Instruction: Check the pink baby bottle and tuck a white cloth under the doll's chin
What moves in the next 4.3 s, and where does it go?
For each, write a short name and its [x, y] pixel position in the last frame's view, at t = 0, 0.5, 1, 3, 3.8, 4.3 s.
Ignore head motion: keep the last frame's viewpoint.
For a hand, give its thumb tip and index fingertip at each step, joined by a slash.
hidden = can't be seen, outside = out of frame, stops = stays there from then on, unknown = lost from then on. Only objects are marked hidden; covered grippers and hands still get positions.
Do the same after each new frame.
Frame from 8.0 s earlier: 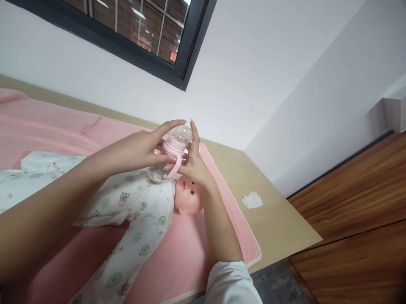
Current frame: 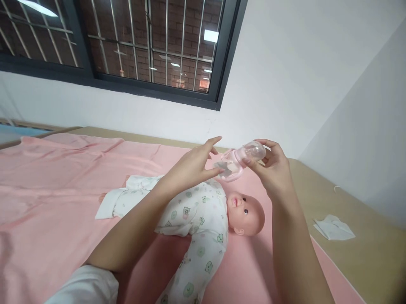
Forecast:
pink baby bottle: [232, 163] [216, 171] [208, 173] [167, 161] stops
clear bottle cap: [254, 152] [232, 158] [229, 167] [263, 184] stops
left hand: [225, 169]/[221, 137] [215, 180]/[218, 171] [203, 182]/[211, 174] [166, 168]/[168, 155] [166, 164]/[165, 150] [164, 163]/[161, 148]
right hand: [242, 157]/[255, 142] [223, 163]/[230, 147] [221, 168]/[224, 154] [260, 179]/[266, 181] [260, 179]/[267, 179] [262, 177]/[260, 174]

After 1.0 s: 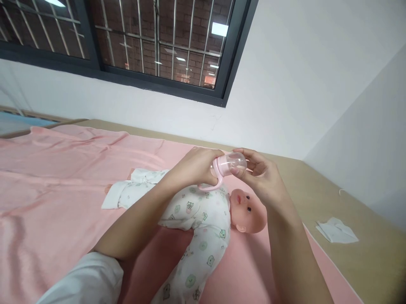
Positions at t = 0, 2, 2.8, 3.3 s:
pink baby bottle: [214, 170] [172, 156] stops
clear bottle cap: [237, 164] [267, 184] [268, 183] [268, 181]
left hand: [209, 178]/[217, 171] [171, 163]/[172, 150] [171, 160]/[169, 145] [169, 159]/[167, 143]
right hand: [229, 165]/[232, 151] [264, 179]/[270, 180] [265, 178]/[271, 179] [267, 176]/[265, 174]

